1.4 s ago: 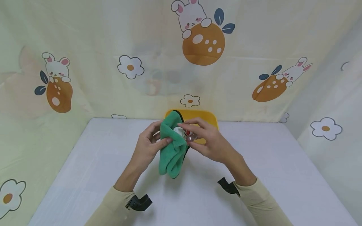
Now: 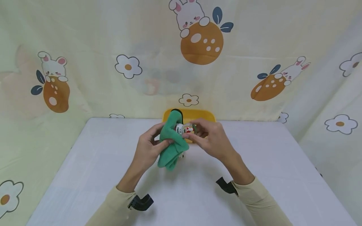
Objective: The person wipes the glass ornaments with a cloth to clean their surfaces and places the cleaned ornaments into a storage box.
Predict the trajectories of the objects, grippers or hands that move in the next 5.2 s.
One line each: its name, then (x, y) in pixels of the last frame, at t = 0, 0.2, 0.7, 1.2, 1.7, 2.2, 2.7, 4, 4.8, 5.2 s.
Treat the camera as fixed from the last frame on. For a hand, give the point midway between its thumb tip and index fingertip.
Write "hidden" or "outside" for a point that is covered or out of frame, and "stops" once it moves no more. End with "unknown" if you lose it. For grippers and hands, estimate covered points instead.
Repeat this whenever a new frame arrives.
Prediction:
green cleaning cloth: (172, 142) (172, 140) (171, 140) (171, 141) (170, 141) (172, 143) (172, 141) (172, 147) (160, 151) (150, 152)
snow globe ornament with red figure: (186, 129) (185, 130) (183, 129) (183, 131) (183, 131) (184, 129) (184, 130) (183, 132) (191, 126) (194, 123)
left hand: (178, 132) (177, 130) (175, 130) (176, 129) (176, 129) (177, 131) (176, 131) (176, 133) (165, 138) (155, 140)
right hand: (192, 132) (191, 129) (190, 129) (191, 135) (189, 135) (191, 129) (190, 130) (189, 134) (197, 125) (200, 121)

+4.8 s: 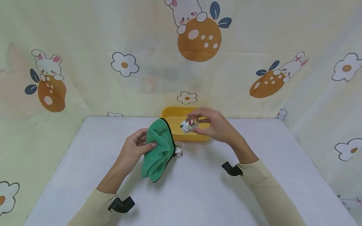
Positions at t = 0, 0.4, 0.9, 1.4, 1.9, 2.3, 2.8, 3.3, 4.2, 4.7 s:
green cleaning cloth: (158, 150) (148, 151) (134, 154) (121, 154) (121, 151) (129, 147) (141, 143) (153, 142) (167, 141) (173, 143)
snow globe ornament with red figure: (189, 124) (192, 121) (196, 122) (198, 125) stops
snow globe ornament with green tree: (178, 150) (178, 150) (178, 150) (178, 150) (178, 150) (178, 150) (177, 150) (181, 148) (190, 139) (190, 135)
left hand: (163, 137) (152, 138) (140, 141) (127, 140) (126, 139) (134, 135) (146, 132) (158, 131) (172, 129) (179, 130)
right hand: (195, 124) (198, 119) (201, 119) (202, 121) (198, 124) (190, 139) (182, 148) (184, 148) (191, 138) (188, 134)

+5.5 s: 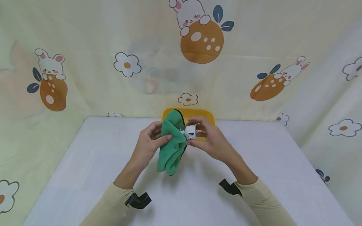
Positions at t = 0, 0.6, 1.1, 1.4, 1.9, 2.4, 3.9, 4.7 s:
snow globe ornament with green tree: (187, 132) (184, 132) (184, 132) (184, 131) (183, 131) (184, 129) (180, 131) (179, 130)

